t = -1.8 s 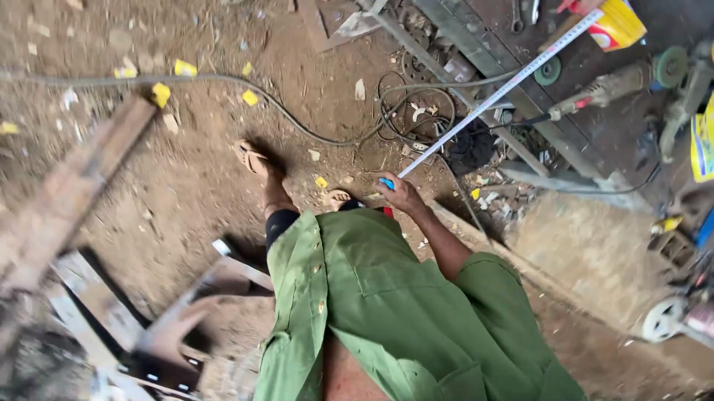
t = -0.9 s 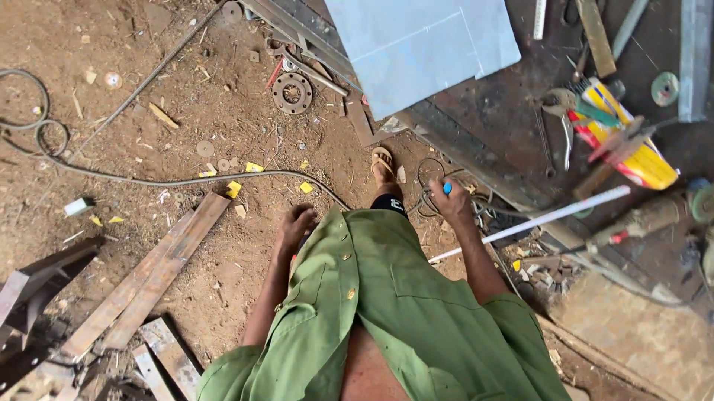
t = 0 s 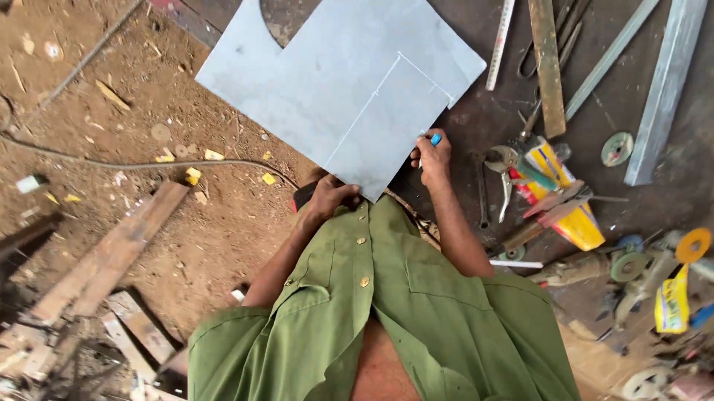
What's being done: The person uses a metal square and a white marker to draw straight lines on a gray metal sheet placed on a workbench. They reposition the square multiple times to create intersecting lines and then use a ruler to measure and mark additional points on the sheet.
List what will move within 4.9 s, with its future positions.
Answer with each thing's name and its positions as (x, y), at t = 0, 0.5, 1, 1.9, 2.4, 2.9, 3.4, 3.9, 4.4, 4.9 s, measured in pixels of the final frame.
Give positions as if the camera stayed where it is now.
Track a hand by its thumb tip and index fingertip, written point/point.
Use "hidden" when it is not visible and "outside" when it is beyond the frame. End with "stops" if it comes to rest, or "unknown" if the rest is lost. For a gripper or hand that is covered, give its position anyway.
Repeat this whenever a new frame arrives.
gray metal sheet: (346, 78) (348, 54) (342, 40) (341, 66) (341, 66) (341, 66) (341, 66) (360, 49) (345, 52) (334, 61)
blue marker with white tip: (433, 141) (465, 113) (436, 113) (435, 112) (444, 99) (467, 62) (504, 40) (548, 82) (623, 55) (600, 142)
rusty L-shaped metal square: (544, 50) (544, 50) (544, 50) (544, 50) (544, 50) (544, 50) (544, 50) outside outside (591, 28)
left hand: (359, 188)/(353, 181) (395, 147)/(391, 153) (357, 127)/(358, 104) (360, 145)/(359, 101) (359, 144)/(357, 98) (363, 142)/(359, 100) (355, 129)/(350, 96) (251, 114)/(235, 115) (220, 92)/(220, 89) (223, 81)/(220, 78)
right hand: (419, 138)/(422, 136) (471, 99)/(455, 103) (429, 112)/(430, 105) (428, 114)/(430, 109) (437, 99)/(439, 95) (461, 57)/(463, 59) (493, 32)/(499, 27) (531, 81)/(564, 53) (591, 58)/(629, 48) (569, 130)/(595, 123)

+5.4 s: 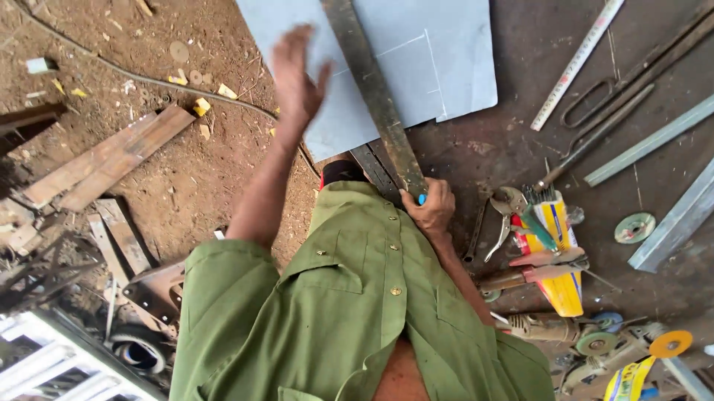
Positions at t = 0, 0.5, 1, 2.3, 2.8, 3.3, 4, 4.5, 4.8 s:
blue marker with white tip: (422, 199) (407, 197) (403, 193) (399, 191) (403, 192) (407, 62) (389, 102) (423, 167) (395, 163)
rusty L-shaped metal square: (363, 67) (372, 84) (374, 81) (369, 75) (372, 83) (364, 81) (362, 86) (373, 82) (362, 47)
left hand: (325, 54)/(301, 23) (383, 84)/(350, 36) (382, 82)/(359, 39) (383, 80)/(358, 39) (385, 80)/(359, 41) (383, 81)/(357, 42) (380, 82)/(357, 45) (384, 76)/(360, 37) (373, 75)/(358, 42)
right hand: (402, 190)/(426, 181) (393, 186)/(416, 178) (390, 182)/(412, 176) (390, 182)/(411, 172) (391, 183)/(412, 173) (399, 64)/(404, 63) (383, 101)/(392, 103) (417, 165)/(416, 159) (378, 167)/(405, 150)

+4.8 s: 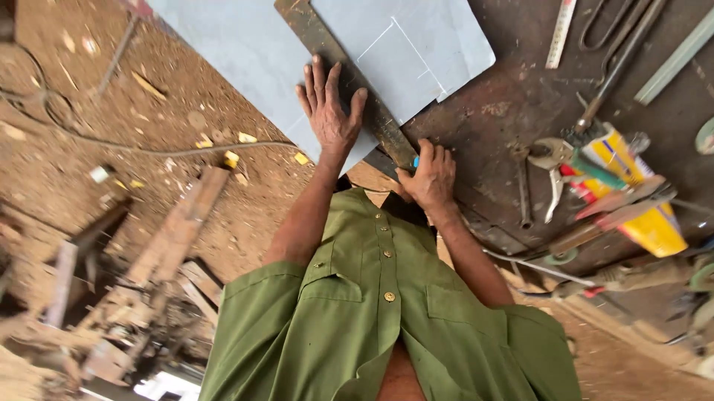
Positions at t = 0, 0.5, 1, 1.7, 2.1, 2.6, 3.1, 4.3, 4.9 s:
gray metal sheet: (329, 50) (321, 44) (315, 32) stops
blue marker with white tip: (416, 163) (387, 208) (372, 202) (364, 194) (368, 190) (365, 192) (364, 193) (382, 211) (427, 87)
rusty L-shaped metal square: (344, 72) (349, 81) (394, 81) (388, 89) (390, 101) (391, 98) (390, 105) (388, 113) (389, 105)
left hand: (363, 93)/(339, 67) (289, 136)/(288, 139) (326, 131)/(333, 113) (359, 115)/(369, 83) (396, 114)/(407, 52) stops
right hand: (400, 172)/(421, 148) (368, 206)/(385, 196) (354, 189)/(375, 186) (349, 180)/(367, 180) (354, 180)/(378, 175) (352, 180)/(377, 175) (351, 178)/(377, 175) (383, 192)/(389, 186) (421, 81)/(430, 84)

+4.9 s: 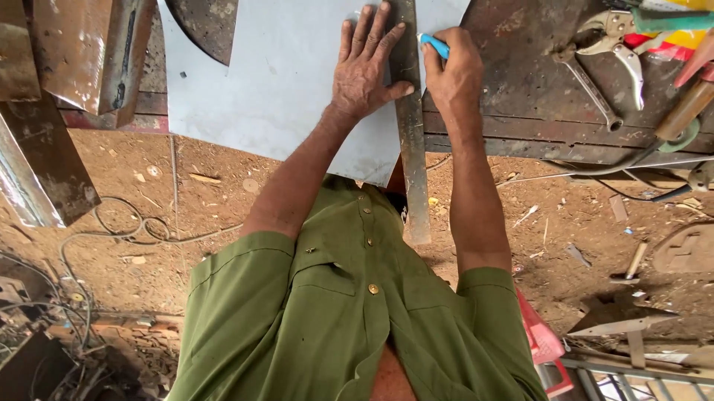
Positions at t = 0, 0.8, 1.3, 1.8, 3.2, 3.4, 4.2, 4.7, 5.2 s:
blue marker with white tip: (435, 45) (436, 41) (433, 109) (413, 192) (392, 173) (391, 169) (378, 177) (375, 169) (373, 169)
rusty L-shaped metal square: (406, 84) (406, 86) (406, 97) (407, 88) (341, 80) (348, 83) (342, 83) (349, 84) (351, 83)
left hand: (418, 91)/(401, 25) (417, 90)/(400, 23) (418, 87)/(396, 27) (329, 156)/(336, 110) (335, 114)/(315, 83) (348, 87)/(318, 46) (345, 86)/(323, 47) (352, 81)/(327, 41) (356, 77)/(333, 37)
right hand: (425, 42)/(436, 40) (428, 40)/(438, 38) (428, 106)/(438, 108) (413, 193)/(416, 194) (386, 173)/(397, 174) (384, 170)/(396, 170) (371, 176)/(383, 179) (367, 169)/(379, 172) (366, 168)/(377, 172)

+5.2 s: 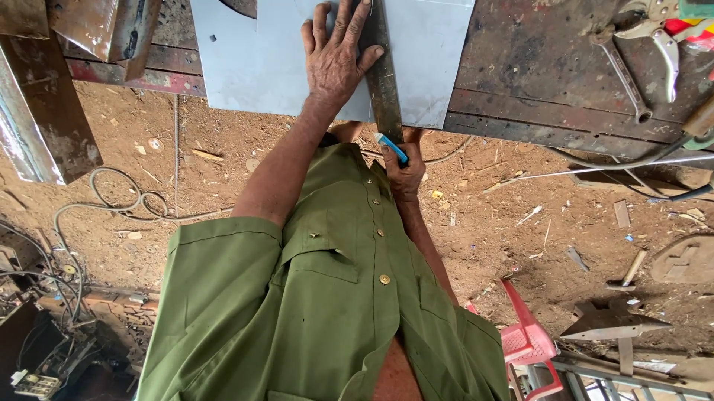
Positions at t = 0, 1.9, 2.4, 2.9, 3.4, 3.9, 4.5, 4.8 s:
blue marker with white tip: (392, 148) (396, 159) (394, 158) (392, 158) (392, 157) (396, 162) (443, 193) (469, 210)
rusty L-shaped metal square: (378, 56) (379, 75) (379, 76) (376, 75) (374, 56) (378, 54) (553, 81) (495, 62)
left hand: (384, 50)/(364, 4) (380, 50)/(355, 16) (379, 50)/(355, 14) (377, 47)/(350, 17) (381, 44)/outside (376, 45)/outside (489, 271)/(512, 227) (499, 142)/(497, 126)
right hand: (386, 147)/(395, 152) (393, 159)/(400, 163) (390, 159)/(396, 162) (389, 159)/(395, 164) (388, 158)/(395, 160) (391, 164)/(399, 168) (479, 224)/(463, 210) (456, 227)/(455, 219)

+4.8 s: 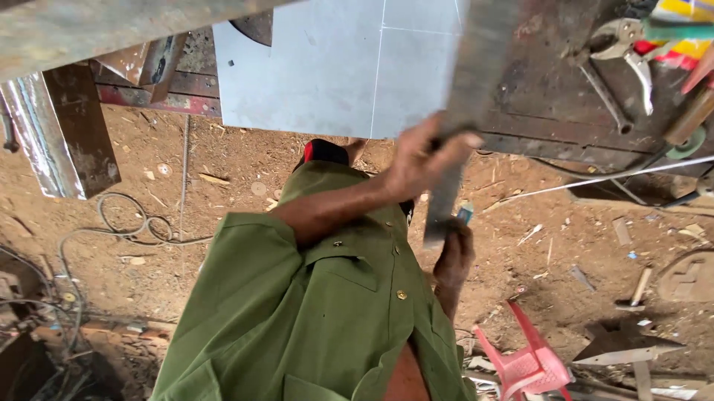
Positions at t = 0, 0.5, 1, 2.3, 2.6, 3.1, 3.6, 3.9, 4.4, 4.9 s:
gray metal sheet: (340, 45) (340, 45) (340, 45) (340, 45) (337, 34) stops
blue marker with white tip: (464, 213) (420, 203) (421, 200) (431, 198) (443, 164) (434, 161) stops
rusty L-shaped metal square: (477, 72) (380, 81) (376, 83) (380, 73) (386, 67) (382, 70) (382, 70) (382, 71) (381, 64) (381, 63)
left hand: (483, 136)/(481, 122) (380, 121)/(370, 121) (380, 81)/(357, 23) (381, 96)/(365, 30) (388, 90)/(368, 25) stops
right hand: (453, 229)/(451, 222) (414, 211)/(412, 217) (415, 208)/(411, 210) (415, 200)/(417, 203) (403, 184)/(431, 166) (399, 174)/(420, 161) (394, 177)/(418, 162) stops

